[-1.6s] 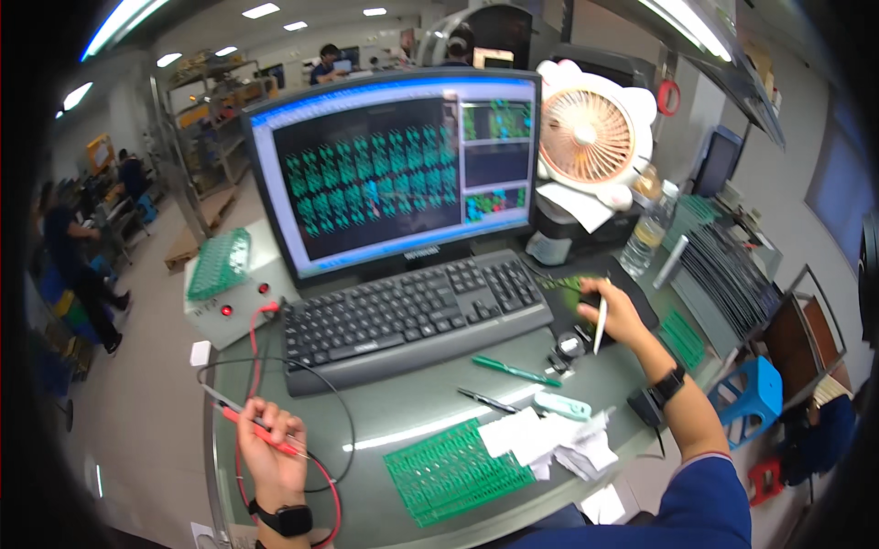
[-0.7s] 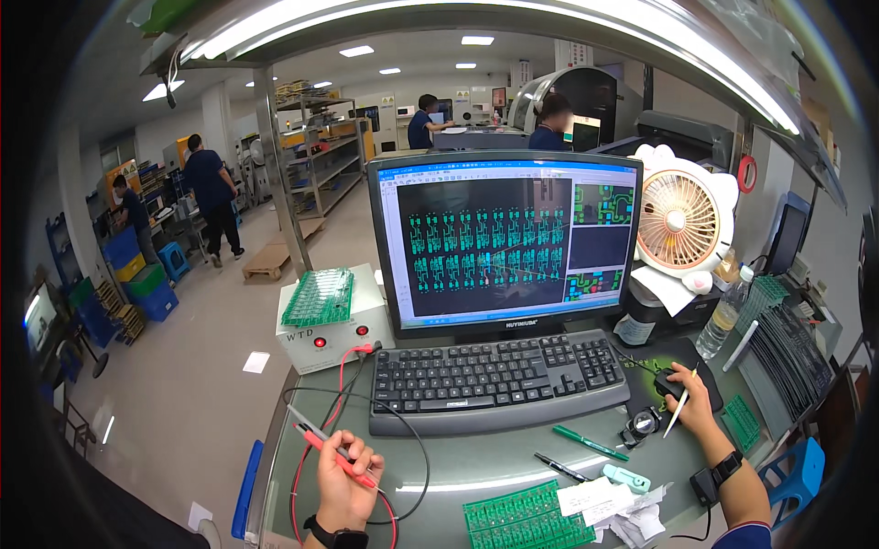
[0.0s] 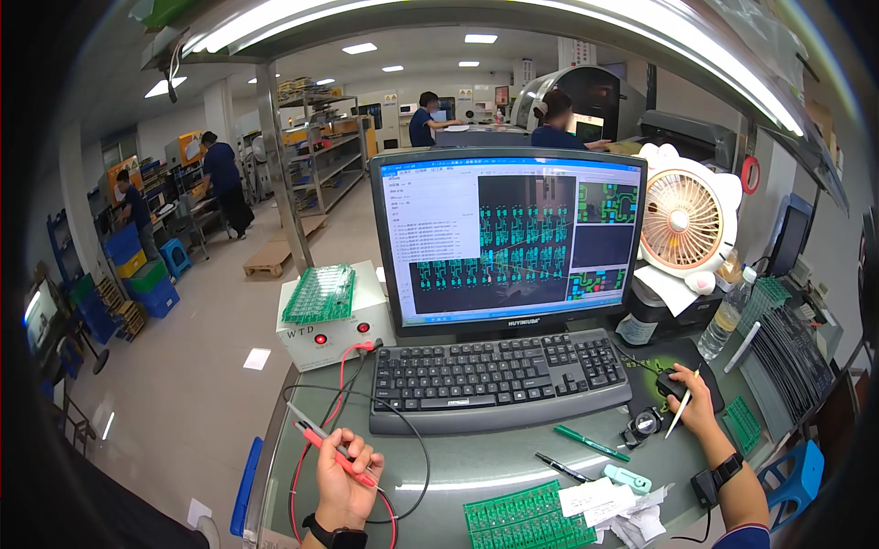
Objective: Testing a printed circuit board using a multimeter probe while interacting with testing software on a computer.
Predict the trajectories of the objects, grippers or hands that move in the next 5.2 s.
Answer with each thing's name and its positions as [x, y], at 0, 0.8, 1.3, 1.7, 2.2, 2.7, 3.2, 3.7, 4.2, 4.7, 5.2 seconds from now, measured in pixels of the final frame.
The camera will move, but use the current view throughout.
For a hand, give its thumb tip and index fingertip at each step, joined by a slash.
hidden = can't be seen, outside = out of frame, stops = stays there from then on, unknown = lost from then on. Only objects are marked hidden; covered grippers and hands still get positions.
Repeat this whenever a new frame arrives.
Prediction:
white pen-like tool: [681, 405] [683, 406] [683, 406] [683, 405] [683, 405] [683, 405] [682, 404] [684, 403] [686, 402] [632, 394] [625, 395]

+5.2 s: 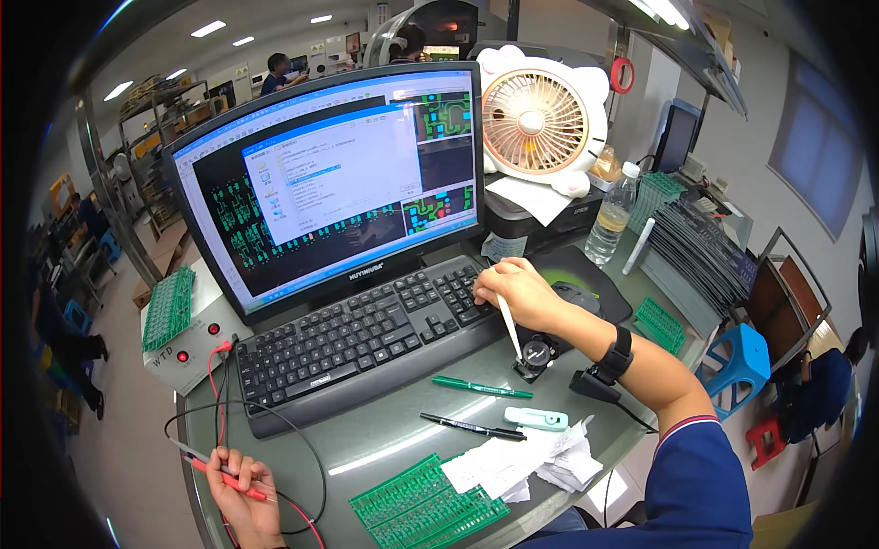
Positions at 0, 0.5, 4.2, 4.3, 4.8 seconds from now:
white pen-like tool: [508, 324] [485, 323] [591, 320] stops
right hand: [481, 298]/[482, 295] [457, 298]/[458, 294] [577, 316]/[576, 297] stops

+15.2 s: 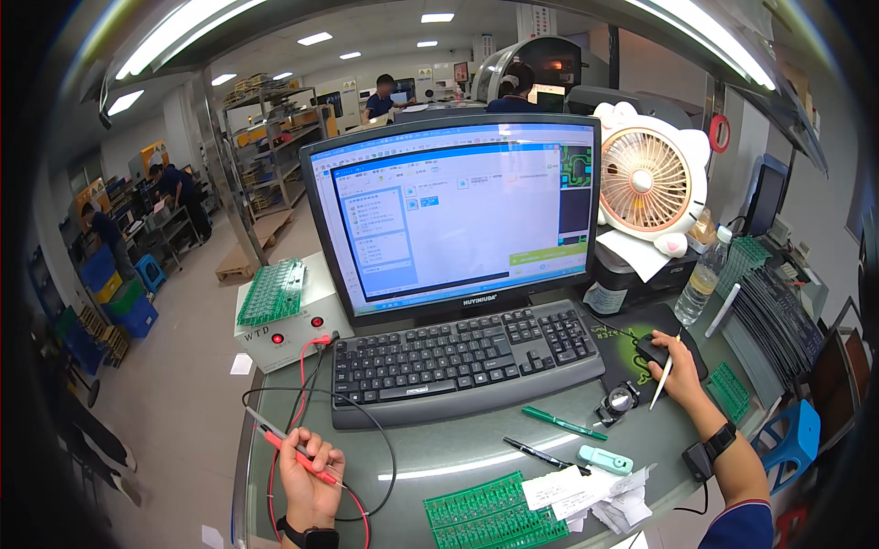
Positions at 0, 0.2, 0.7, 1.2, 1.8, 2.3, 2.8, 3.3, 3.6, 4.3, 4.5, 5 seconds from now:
white pen-like tool: [665, 372] [664, 373] [665, 374] [666, 374] [667, 373] [665, 368] [691, 368] [608, 365] [597, 367] [532, 355] [524, 357] [599, 348]

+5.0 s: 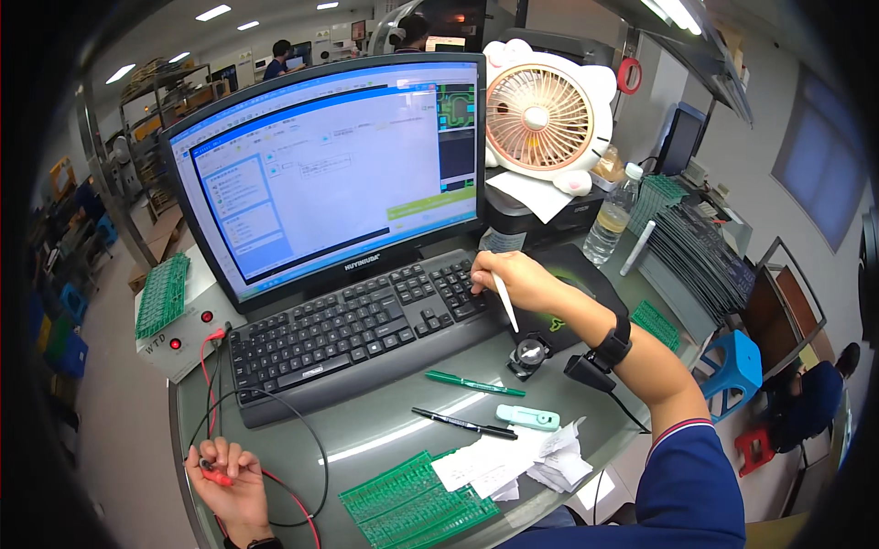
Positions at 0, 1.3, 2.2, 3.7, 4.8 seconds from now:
white pen-like tool: [504, 299] [559, 301] [585, 316] stops
right hand: [474, 276]/[479, 276] [532, 277]/[532, 273] [571, 315]/[568, 289] [574, 310]/[575, 284] [573, 307]/[575, 281]

